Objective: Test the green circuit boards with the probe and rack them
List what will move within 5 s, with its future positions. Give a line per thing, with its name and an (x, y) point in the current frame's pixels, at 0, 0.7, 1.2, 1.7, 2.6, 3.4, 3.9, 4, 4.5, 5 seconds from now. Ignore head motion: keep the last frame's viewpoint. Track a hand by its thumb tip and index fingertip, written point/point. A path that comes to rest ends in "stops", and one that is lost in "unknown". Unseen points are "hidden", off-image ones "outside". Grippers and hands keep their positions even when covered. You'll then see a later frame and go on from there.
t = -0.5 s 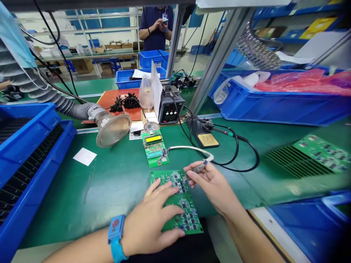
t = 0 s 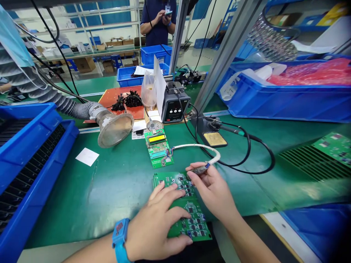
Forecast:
test probe with white cable: (201, 169) (199, 171) (199, 171) (200, 171) (200, 171) (217, 203) (214, 208) stops
left hand: (192, 245)/(190, 218) (193, 248)/(186, 217) (188, 243)/(188, 236) (184, 240)/(190, 232) (185, 243)/(183, 191) (187, 246)/(185, 190) (190, 251)/(183, 190) (193, 250)/(183, 189) (196, 239)/(184, 184) (150, 158)/(145, 150)
right hand: (190, 171)/(190, 166) (188, 172)/(188, 169) (189, 172)/(188, 170) (188, 171)/(189, 170) (188, 172)/(189, 170) (202, 203)/(203, 200) (198, 204)/(198, 202) (199, 204)/(199, 203) (201, 206)/(200, 202) (200, 207)/(199, 202)

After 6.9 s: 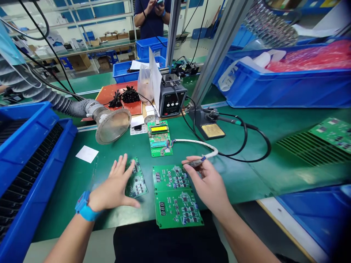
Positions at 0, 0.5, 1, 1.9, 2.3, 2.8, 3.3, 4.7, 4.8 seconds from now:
test probe with white cable: (196, 162) (192, 163) (194, 162) (194, 163) (194, 163) (195, 163) (208, 189) (206, 192) (206, 192)
left hand: (143, 205)/(138, 162) (188, 223)/(189, 212) (190, 229)/(187, 219) (194, 247)/(179, 183) (194, 248)/(180, 178) (193, 243)/(181, 181) (189, 236)/(180, 183) stops
right hand: (186, 163)/(186, 159) (182, 164)/(183, 163) (183, 164)/(184, 163) (183, 164)/(183, 163) (184, 164)/(183, 163) (183, 164)/(184, 163) (196, 189)/(196, 187) (195, 193)/(193, 191) (195, 193)/(193, 191)

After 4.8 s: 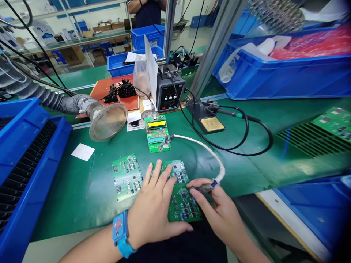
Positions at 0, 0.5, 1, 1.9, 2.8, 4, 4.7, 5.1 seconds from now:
test probe with white cable: (205, 188) (205, 187) (206, 187) (206, 187) (206, 187) (206, 187) (195, 159) (191, 159)
green circuit board panel: (174, 190) (174, 190) (174, 190) (174, 191) (174, 190) (174, 190) (128, 178) (127, 178)
left hand: (190, 232)/(177, 179) (190, 238)/(175, 179) (192, 243)/(175, 180) (191, 238)/(178, 172) (190, 235)/(178, 173) (191, 235)/(179, 173) (134, 206)/(131, 162) (181, 222)/(182, 196)
right hand: (193, 189)/(192, 187) (194, 188)/(192, 186) (193, 188)/(192, 186) (192, 186)/(193, 187) (194, 186)/(191, 186) (193, 187)/(191, 186) (183, 159)/(183, 157) (181, 161)/(181, 158)

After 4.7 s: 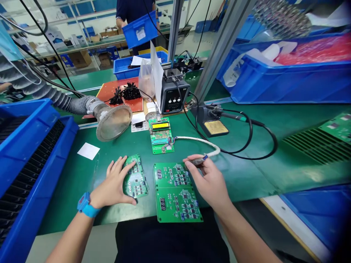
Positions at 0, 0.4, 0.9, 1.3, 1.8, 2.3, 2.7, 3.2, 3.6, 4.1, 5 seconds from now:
test probe with white cable: (198, 161) (194, 161) (193, 160) (194, 160) (194, 160) (195, 161) (195, 161) (210, 183) (207, 188) stops
left hand: (137, 205)/(135, 163) (184, 222)/(185, 196) (185, 233)/(183, 204) (185, 231)/(182, 197) (182, 226)/(180, 180) (183, 229)/(180, 177) (183, 229)/(181, 178) (182, 226)/(181, 178) (181, 226)/(180, 178) (181, 226)/(179, 178) (175, 177)/(187, 167)
right hand: (186, 161)/(186, 158) (184, 162)/(185, 159) (184, 162)/(184, 162) (184, 162)/(184, 161) (184, 162)/(184, 162) (184, 162)/(184, 162) (184, 162)/(184, 162) (196, 181)/(196, 176) (195, 189)/(194, 186) stops

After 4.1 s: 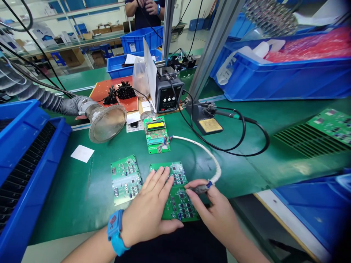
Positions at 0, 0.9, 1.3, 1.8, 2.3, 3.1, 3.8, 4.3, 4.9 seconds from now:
test probe with white cable: (201, 188) (202, 189) (201, 189) (201, 189) (199, 189) (192, 161) (188, 161) stops
green circuit board panel: (173, 191) (174, 192) (174, 192) (174, 192) (173, 192) (129, 178) (125, 179) stops
left hand: (178, 226)/(176, 178) (171, 177)/(184, 167) (173, 177)/(186, 170) (175, 183)/(176, 168) (183, 240)/(173, 170) (128, 208)/(128, 161) (180, 220)/(181, 214) (180, 224)/(179, 216) (183, 234)/(172, 201)
right hand: (189, 189)/(189, 188) (190, 189)/(188, 188) (190, 189)/(189, 188) (190, 189)/(189, 188) (189, 189)/(187, 187) (181, 163)/(181, 159) (177, 161)/(178, 163) stops

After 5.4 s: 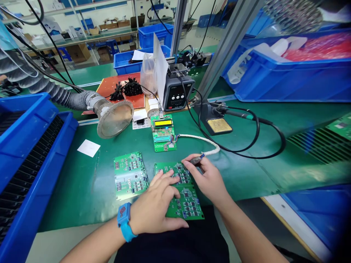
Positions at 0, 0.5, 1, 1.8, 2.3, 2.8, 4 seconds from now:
test probe with white cable: (196, 159) (196, 160) (196, 159) (197, 160) (214, 179) (210, 190) (208, 191)
right hand: (185, 161)/(185, 162) (186, 161)/(186, 162) (185, 161)/(186, 162) (186, 161)/(186, 161) (198, 177)/(197, 173) (196, 189)/(195, 187) (195, 190)/(194, 190)

